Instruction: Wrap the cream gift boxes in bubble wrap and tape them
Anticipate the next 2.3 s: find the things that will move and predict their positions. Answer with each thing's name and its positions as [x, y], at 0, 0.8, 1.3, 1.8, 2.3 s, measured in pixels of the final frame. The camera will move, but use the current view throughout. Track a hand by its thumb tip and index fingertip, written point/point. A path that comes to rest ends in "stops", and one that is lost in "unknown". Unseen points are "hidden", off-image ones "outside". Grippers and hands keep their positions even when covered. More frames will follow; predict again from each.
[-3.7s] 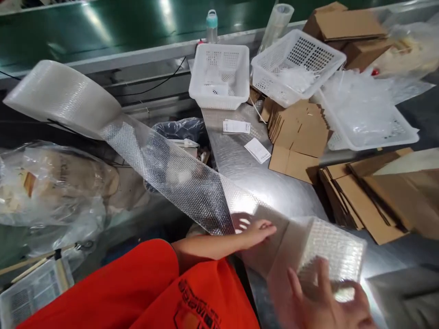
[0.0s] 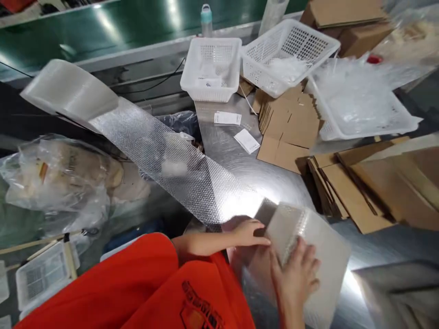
cream gift box in bubble wrap: [302, 260] [296, 255] [291, 253] stops
bubble wrap roll with trailing sheet: [151, 151] [151, 149] [156, 157] [154, 162] [148, 149]
left hand: [268, 241]/[267, 228] [234, 227]/[238, 202] [234, 225]/[245, 206] [229, 219]/[242, 204] [227, 212]/[243, 193]
right hand: [274, 243]/[297, 236] [259, 231]/[273, 221] [252, 255]/[260, 241] unknown

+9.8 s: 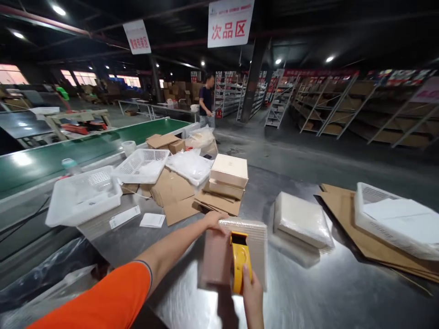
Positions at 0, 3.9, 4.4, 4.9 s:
cream gift box in bubble wrap: [235, 251] [218, 235] [219, 239] hidden
yellow tape dispenser: [239, 262] [218, 223] [233, 271] [234, 299]
left hand: [227, 236]/[230, 219] [213, 225]/[218, 213] [215, 233]/[219, 210] unknown
right hand: [245, 264]/[239, 271] [223, 222]/[219, 233] [237, 271]/[234, 285] [240, 295]/[238, 315]

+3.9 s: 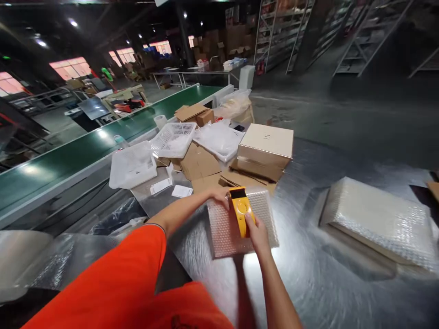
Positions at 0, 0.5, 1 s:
yellow tape dispenser: [241, 211] [254, 265] [253, 289]
right hand: [247, 213]/[242, 220] [258, 270]/[254, 277] [261, 289]/[256, 303]

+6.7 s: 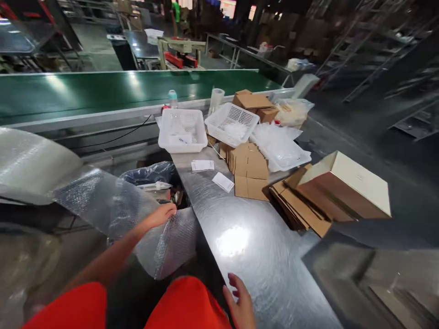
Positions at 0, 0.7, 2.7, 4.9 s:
cream gift box with HR logo: [348, 183] [348, 183] [354, 192] [259, 273]
bubble wrap roll with trailing sheet: [110, 201] [154, 209] [165, 226] [127, 209]
left hand: [177, 209]/[175, 215] [233, 205]/[234, 201] [245, 296]/[237, 250] [217, 255]/[229, 235]
right hand: [225, 281]/[226, 271] [283, 262]/[282, 264] [378, 206]/[357, 207] [270, 315]/[270, 304]

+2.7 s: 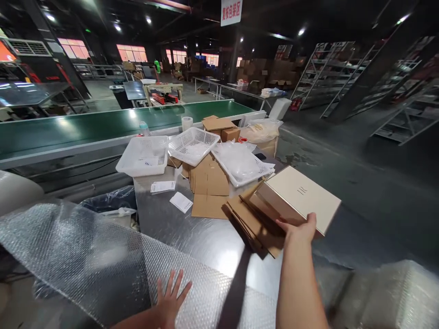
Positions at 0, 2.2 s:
cream gift box with HR logo: [298, 199] [200, 310]
bubble wrap roll with trailing sheet: [103, 256] [62, 238]
left hand: outside/[190, 283] [158, 290]/[177, 263]
right hand: [311, 211]/[303, 216] outside

